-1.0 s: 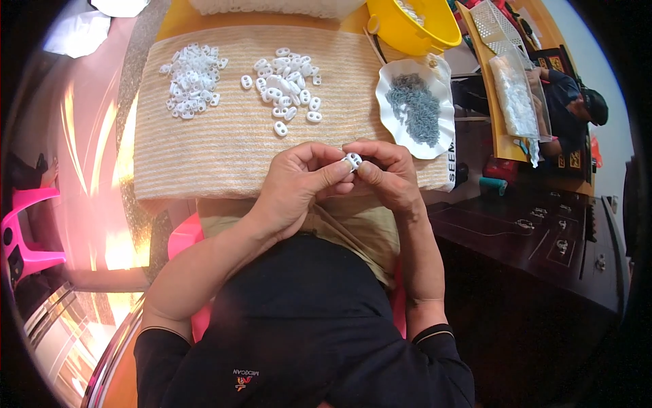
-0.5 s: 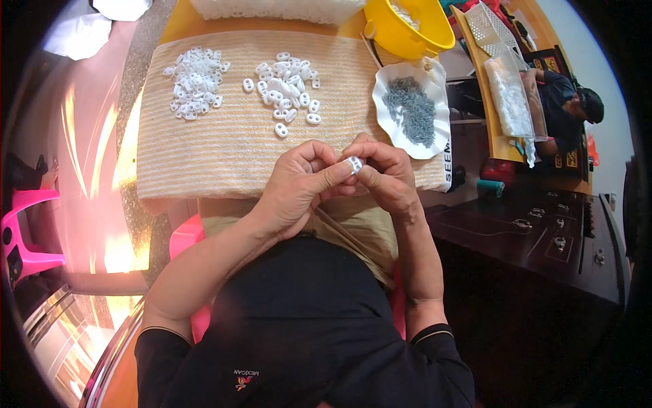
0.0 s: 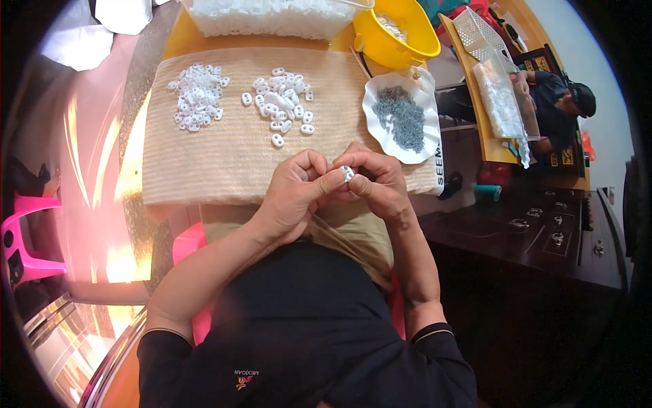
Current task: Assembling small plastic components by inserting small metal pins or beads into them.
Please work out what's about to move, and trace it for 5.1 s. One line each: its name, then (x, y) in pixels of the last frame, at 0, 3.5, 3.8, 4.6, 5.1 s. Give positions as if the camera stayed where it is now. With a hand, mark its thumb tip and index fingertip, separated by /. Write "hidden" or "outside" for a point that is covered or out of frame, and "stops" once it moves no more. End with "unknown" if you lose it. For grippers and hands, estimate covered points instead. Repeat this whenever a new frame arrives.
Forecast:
small white plastic plunger insert: hidden hidden hidden (308, 133) (317, 146)
right hand: (350, 182)/(336, 166) (326, 117)/(318, 110) (317, 102)/(319, 95) (317, 134)/(309, 126) (323, 147)/(315, 139)

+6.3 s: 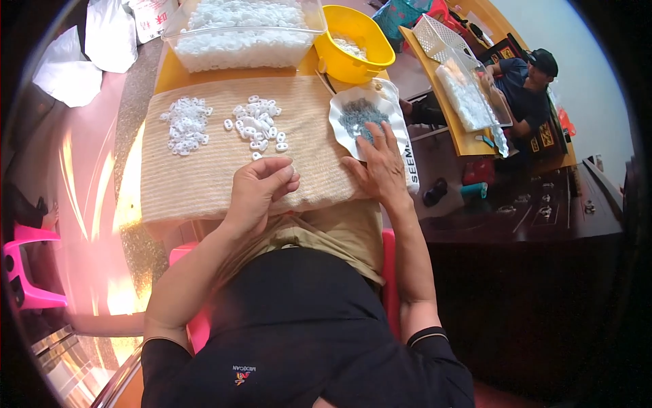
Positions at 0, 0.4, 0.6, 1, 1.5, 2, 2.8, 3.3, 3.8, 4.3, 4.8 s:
small white plastic plunger insert: (295, 175) (297, 177) (298, 178) (297, 177) (299, 177) (300, 177) (306, 182) stops
tiny metal spring: hidden hidden hidden hidden hidden hidden (318, 168) (309, 175) stops
left hand: (288, 169)/(289, 163) (290, 170)/(292, 165) (292, 171)/(293, 166) (292, 172)/(294, 166) (294, 173)/(295, 168) (294, 173)/(295, 169) (300, 177)/(302, 172) (301, 179)/(305, 175) (303, 179)/(305, 174) (303, 181)/(305, 175) (306, 183)/(309, 179)
right hand: (350, 159)/(364, 139) (349, 159)/(361, 143) (352, 160)/(361, 147) (356, 160)/(361, 150) (356, 159)/(359, 154) (360, 161)/(361, 157) (323, 173)/(322, 170) (314, 179)/(311, 176) (315, 180)/(312, 177) stops

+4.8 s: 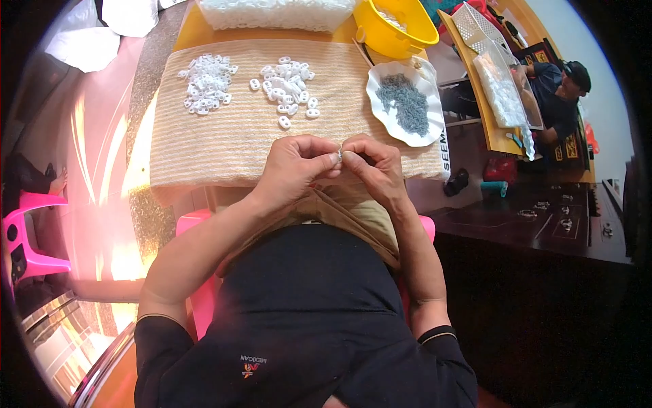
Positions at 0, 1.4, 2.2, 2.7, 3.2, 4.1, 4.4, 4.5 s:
small white plastic plunger insert: (338, 156) (340, 157) (339, 157) (338, 157) (321, 136) (297, 111) stops
left hand: (336, 155)/(339, 151) (337, 155)/(341, 150) (338, 156)/(341, 152) (336, 155)/(340, 152) (317, 135)/(318, 129) (286, 110)/(288, 103) stops
right hand: (345, 155)/(343, 155) (349, 153)/(343, 153) (347, 151)/(340, 161) (348, 149)/(338, 159) (349, 135)/(343, 135) (317, 116)/(319, 113) (320, 116)/(320, 113) (324, 117)/(319, 110)

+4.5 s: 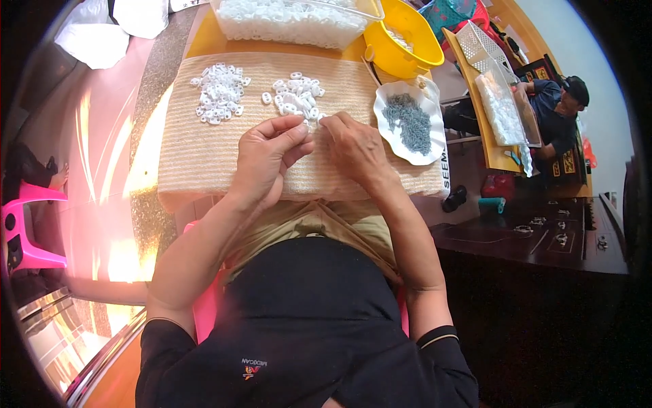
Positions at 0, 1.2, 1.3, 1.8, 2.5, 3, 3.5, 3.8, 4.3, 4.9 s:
small white plastic plunger insert: (310, 126) (323, 147) (325, 148) (329, 148) (330, 148) stops
white oval two-hole plastic shell: hidden (338, 137) (337, 139) (337, 142) (340, 143) (340, 143) (337, 146) stops
left hand: (299, 128)/(300, 122) (317, 142)/(317, 138) (318, 143)/(318, 139) (323, 147)/(324, 143) (323, 148)/(324, 145) (324, 149)/(323, 145) (326, 150)/(326, 147) stops
right hand: (331, 134)/(328, 127) (339, 145)/(334, 130) (340, 146)/(333, 131) (340, 149)/(332, 134) (342, 150)/(334, 135) (343, 150)/(336, 135) (342, 153)/(334, 138) (340, 155)/(332, 139) stops

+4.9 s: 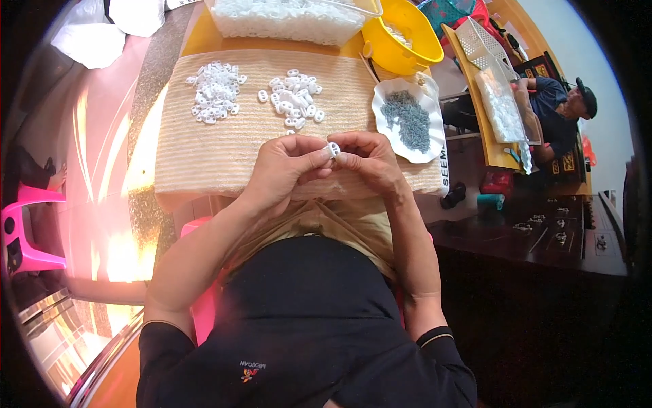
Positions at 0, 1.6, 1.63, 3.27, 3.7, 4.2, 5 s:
small white plastic plunger insert: (329, 152) (330, 161) (330, 160) (354, 132) hidden hidden hidden
white oval two-hole plastic shell: (334, 150) (335, 158) (335, 157) (357, 129) hidden hidden hidden
right hand: (337, 157)/(329, 140) (341, 165)/(329, 147) (341, 164)/(329, 147) (351, 140)/(352, 130) (402, 50)/(404, 45) (319, 117)/(319, 105) (314, 119)/(314, 112)

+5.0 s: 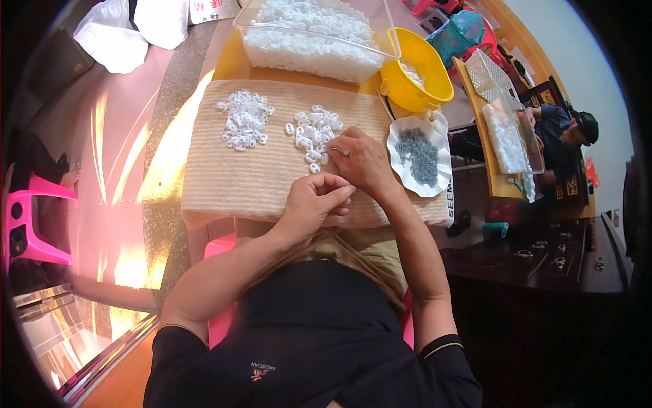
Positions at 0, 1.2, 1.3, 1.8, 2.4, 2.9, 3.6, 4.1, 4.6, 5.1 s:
small white plastic plunger insert: hidden hidden hidden hidden hidden hidden (335, 176) (343, 183) (346, 187) (347, 188)
left hand: (349, 190)/(349, 187) (352, 193)/(352, 191) (353, 193)/(352, 191) (355, 193)/(353, 192) (353, 193)/(352, 191) (330, 167)/(345, 166) (329, 171)/(341, 175) (338, 178)/(342, 177) (342, 184)/(344, 179) (343, 185)/(345, 182)
right hand: (335, 152)/(334, 146) (342, 147)/(340, 141) (341, 146)/(339, 139) (341, 141)/(335, 136) (332, 134)/(333, 136) (342, 167)/(342, 163) (342, 182)/(340, 172) (382, 187)/(383, 178) (402, 177)/(409, 163) (396, 176)/(404, 166)

